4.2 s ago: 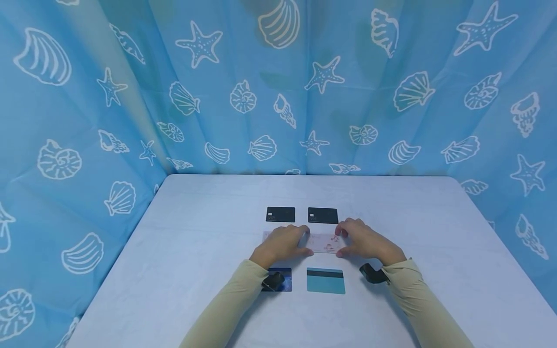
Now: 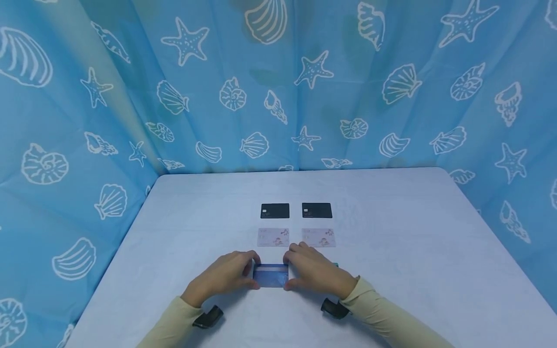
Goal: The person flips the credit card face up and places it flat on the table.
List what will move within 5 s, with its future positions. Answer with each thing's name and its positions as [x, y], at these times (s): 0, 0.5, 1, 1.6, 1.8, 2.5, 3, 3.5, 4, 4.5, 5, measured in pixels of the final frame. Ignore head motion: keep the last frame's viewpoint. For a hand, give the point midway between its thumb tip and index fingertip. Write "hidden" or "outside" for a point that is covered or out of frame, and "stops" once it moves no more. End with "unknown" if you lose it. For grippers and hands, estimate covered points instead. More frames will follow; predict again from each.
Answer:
dark blue VIP card: [271, 276] [271, 275] [270, 274] [270, 273] [270, 271] [270, 269] [271, 267] [274, 263] [279, 263] [280, 263] [275, 260]
left hand: [266, 271] [265, 269] [263, 268] [263, 268] [266, 266] [280, 263] [284, 263] [282, 260] [284, 260] [284, 259] [279, 253]

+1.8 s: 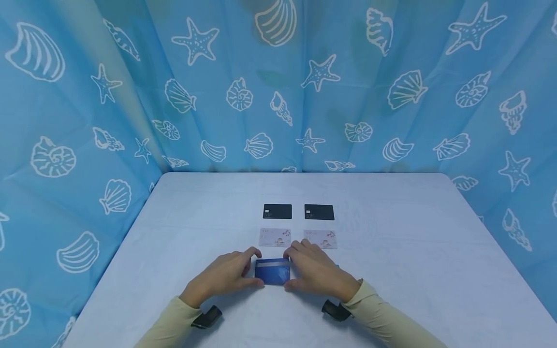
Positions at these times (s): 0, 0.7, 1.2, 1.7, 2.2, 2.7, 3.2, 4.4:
dark blue VIP card: [272, 272] [273, 269] [274, 268] [277, 263] [281, 263] [282, 264] [278, 260] [272, 262]
left hand: [268, 266] [283, 264] [286, 264] [285, 260] [287, 260] [287, 259] [282, 254] [265, 258]

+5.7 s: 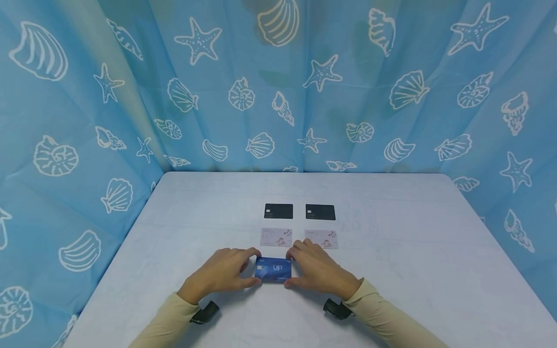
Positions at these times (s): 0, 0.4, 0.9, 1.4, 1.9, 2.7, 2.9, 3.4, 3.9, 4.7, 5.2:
left hand: [266, 265] [266, 266] [267, 268] [266, 267] [266, 267] [269, 258] [272, 248] [290, 237] [303, 241] [311, 255] [313, 264]
right hand: [290, 269] [290, 269] [290, 270] [290, 271] [290, 271] [293, 258] [297, 242] [317, 228] [328, 235] [333, 251] [335, 265]

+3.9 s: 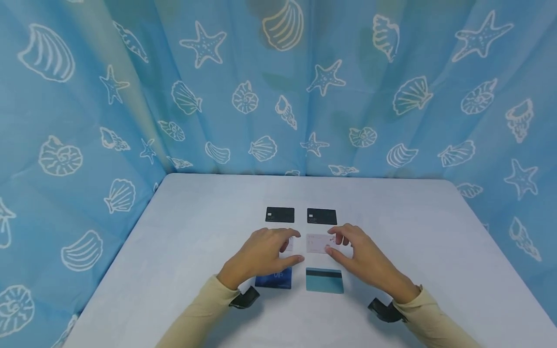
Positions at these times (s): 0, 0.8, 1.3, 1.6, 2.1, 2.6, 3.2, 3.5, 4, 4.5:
left hand: [305, 244] [313, 259] [314, 268] [316, 272] stops
right hand: [329, 239] [334, 255] [337, 270] [338, 274] [339, 278] stops

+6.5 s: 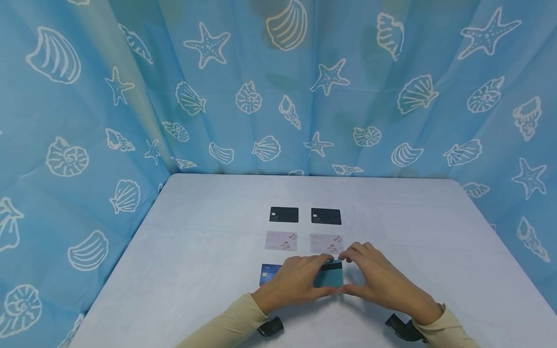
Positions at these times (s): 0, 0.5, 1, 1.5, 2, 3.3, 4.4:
teal VIP card: [328, 275] [326, 273] [327, 268] [329, 265] [330, 263] [332, 262] [331, 275]
left hand: [338, 271] [336, 268] [335, 265] [335, 262] [335, 260] [323, 257] [319, 269]
right hand: [340, 272] [340, 270] [334, 266] [330, 266] [330, 266] [342, 267] [344, 276]

